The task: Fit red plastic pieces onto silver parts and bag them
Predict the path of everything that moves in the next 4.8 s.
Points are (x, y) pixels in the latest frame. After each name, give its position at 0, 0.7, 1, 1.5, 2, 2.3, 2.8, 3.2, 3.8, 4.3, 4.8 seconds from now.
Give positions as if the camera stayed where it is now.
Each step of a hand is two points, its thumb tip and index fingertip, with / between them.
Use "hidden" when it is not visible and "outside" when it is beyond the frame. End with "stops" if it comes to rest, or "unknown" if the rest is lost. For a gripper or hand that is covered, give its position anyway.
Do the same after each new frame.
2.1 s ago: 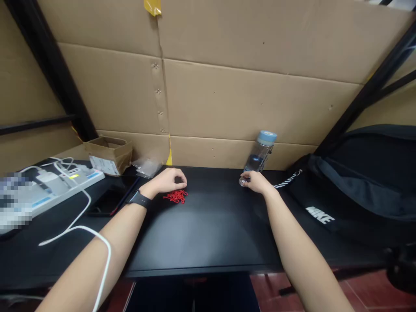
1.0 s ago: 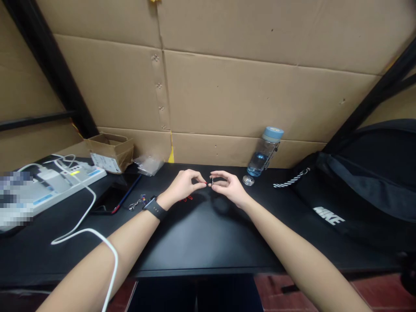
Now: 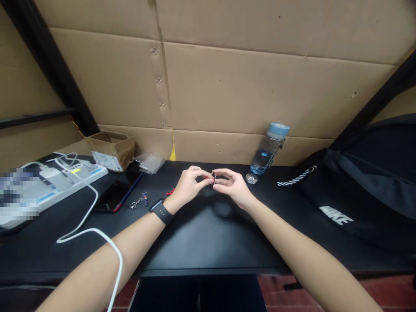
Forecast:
silver metal disc: (214, 179) (213, 179) (214, 180) (215, 182) (216, 180) (216, 182) (216, 183) (216, 182) (212, 180) (210, 188) (224, 191)
red plastic piece: (211, 179) (211, 177) (210, 179) (209, 181) (210, 180) (211, 181) (211, 181) (211, 182) (216, 180) (216, 188) (224, 189)
left hand: (213, 180)/(213, 179) (211, 177)/(211, 181) (212, 178)/(212, 182) (213, 180)/(213, 183) (217, 189)/(217, 174) (218, 190)/(217, 176) (218, 191)/(217, 177) (218, 191)/(217, 177) (215, 189)/(214, 174) (213, 195)/(214, 185) (193, 177)/(194, 177)
right hand: (215, 187)/(214, 173) (217, 181)/(214, 180) (216, 182)/(215, 182) (216, 183)/(216, 185) (218, 181)/(217, 183) (219, 185)/(219, 186) (219, 185)/(219, 186) (218, 185)/(219, 186) (222, 181)/(223, 184) (221, 188)/(222, 189) (234, 176)/(233, 177)

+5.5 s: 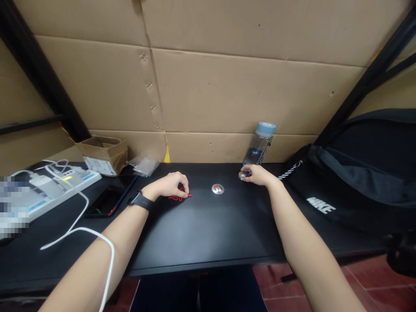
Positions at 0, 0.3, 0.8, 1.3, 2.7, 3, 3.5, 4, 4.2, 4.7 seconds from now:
silver metal disc: (244, 175) (244, 175) (246, 172) (213, 172) (207, 178) (207, 177) (207, 179) (209, 181) (209, 181) (206, 179)
red plastic piece: (188, 195) (193, 188) (194, 178) (202, 175) (205, 178) (205, 176) (205, 179) (204, 180) (206, 180) (211, 179)
left hand: (187, 197)/(187, 196) (193, 187)/(191, 188) (194, 178)/(195, 180) (204, 177)/(205, 176) (206, 177)/(206, 180) (206, 177)/(205, 180) (207, 180)/(205, 181) (211, 189)/(211, 172) (210, 188)/(211, 176) (209, 186)/(208, 174)
right hand: (244, 179)/(241, 172) (244, 180)/(240, 173) (245, 177)/(241, 168) (215, 180)/(213, 164) (208, 187)/(211, 179) (210, 181)/(209, 175) (211, 181)/(207, 183) (213, 183)/(212, 184) (213, 184)/(213, 185) (218, 180)/(218, 181)

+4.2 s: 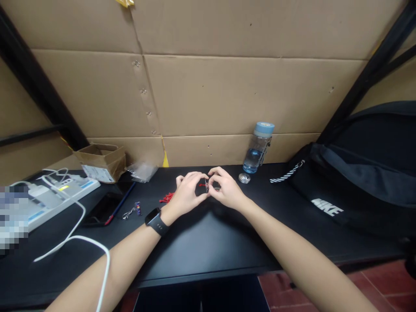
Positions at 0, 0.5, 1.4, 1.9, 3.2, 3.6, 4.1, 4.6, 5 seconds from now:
silver metal disc: (205, 196) (205, 196) (205, 196) (205, 196) (205, 196) (205, 196) (205, 196) (202, 200) (198, 190)
red plastic piece: (205, 195) (205, 195) (205, 195) (205, 195) (205, 195) (205, 195) (205, 195) (200, 196) (196, 186)
silver metal disc: (207, 185) (204, 183) (204, 191) (214, 193) (215, 193) (215, 193) (215, 193) (216, 193) (210, 186)
red plastic piece: (203, 185) (209, 183) (208, 190) hidden hidden hidden hidden hidden (213, 182)
small clear plastic bag: hidden hidden hidden (134, 170) (202, 168) (202, 174) stops
left hand: (208, 192)/(209, 180) (207, 190)/(206, 178) (207, 192)/(206, 194) (164, 164)/(167, 161) (198, 181)/(201, 178) (191, 181)/(200, 170) (191, 180)/(196, 170) (207, 196)/(206, 197) (203, 185)/(202, 187)

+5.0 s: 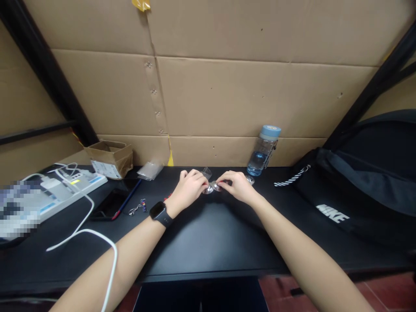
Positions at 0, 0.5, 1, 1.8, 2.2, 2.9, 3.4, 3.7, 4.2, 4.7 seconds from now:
silver metal disc: (209, 189) (209, 176) (210, 182) hidden hidden hidden hidden hidden hidden hidden
red plastic piece: (206, 185) (206, 176) (205, 179) hidden hidden hidden hidden hidden hidden hidden
silver metal disc: (215, 186) (212, 177) (213, 182) (231, 169) (233, 178) (227, 185) (222, 189) (221, 189) (216, 186) (215, 186)
small clear plastic bag: (205, 174) (205, 174) (205, 174) (205, 178) (213, 183) (212, 182) (212, 180) (214, 180) (210, 179) (208, 182)
left hand: (208, 185)/(207, 187) (205, 176)/(205, 176) (209, 179)/(208, 180) (210, 191)/(211, 177) (214, 199)/(218, 192) stops
right hand: (219, 183)/(216, 184) (216, 177)/(215, 175) (216, 179)/(215, 177) (225, 172)/(228, 167) (226, 183)/(226, 181) (223, 191)/(223, 188) (224, 191)/(220, 188) (224, 191)/(220, 189) (220, 188)/(217, 186) (220, 188)/(215, 188)

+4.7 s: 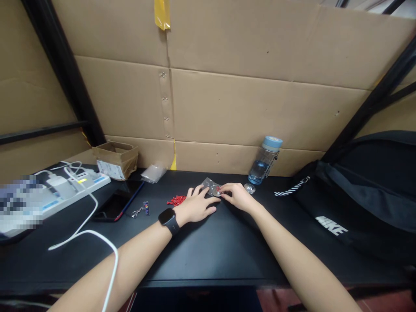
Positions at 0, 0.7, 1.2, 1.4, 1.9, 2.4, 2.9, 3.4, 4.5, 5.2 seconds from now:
silver metal disc: (218, 192) (218, 192) (217, 191) (219, 191) (223, 194) (212, 190) (214, 195) (213, 191) (209, 195) (212, 198)
small clear plastic bag: (211, 188) (214, 191) (215, 190) (216, 192) (223, 193) (212, 189) (214, 194) (213, 191) (210, 195) (212, 196)
left hand: (216, 208)/(220, 200) (212, 212)/(219, 204) (216, 208)/(220, 203) (215, 211)/(221, 205) (212, 203)/(222, 192) (204, 192)/(210, 188) (207, 197)/(208, 194) (207, 191)/(207, 193) (206, 198)/(205, 197) (206, 192)/(204, 190)
right hand: (222, 195)/(217, 194) (217, 194)/(225, 190) (219, 193)/(223, 189) (219, 191)/(223, 186) (229, 187)/(226, 185) (219, 194)/(218, 193) (221, 194)/(220, 194) (221, 192)/(221, 194) (217, 199)/(213, 195) (218, 194)/(217, 194)

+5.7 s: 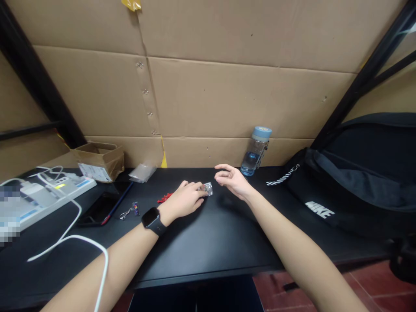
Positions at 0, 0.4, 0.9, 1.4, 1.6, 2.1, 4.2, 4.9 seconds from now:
silver metal disc: (207, 189) (205, 187) (202, 182) (185, 177) (179, 176) (173, 170) stops
small clear plastic bag: (206, 189) (204, 186) (201, 182) (185, 177) (178, 175) (172, 170) stops
small clear plastic bag: hidden hidden hidden hidden hidden hidden (144, 171) (160, 157)
left hand: (204, 199)/(209, 196) (204, 198)/(209, 194) (206, 200)/(206, 195) (193, 188)/(192, 186) (185, 183)/(184, 183) (177, 177)/(177, 176) (138, 172)/(136, 166) (164, 164)/(165, 163)
right hand: (217, 180)/(216, 169) (223, 181)/(219, 167) (224, 181)/(224, 169) (230, 177)/(233, 180) (233, 170)/(232, 179) (218, 183)/(218, 175) (216, 183)/(215, 179) (231, 171)/(230, 168)

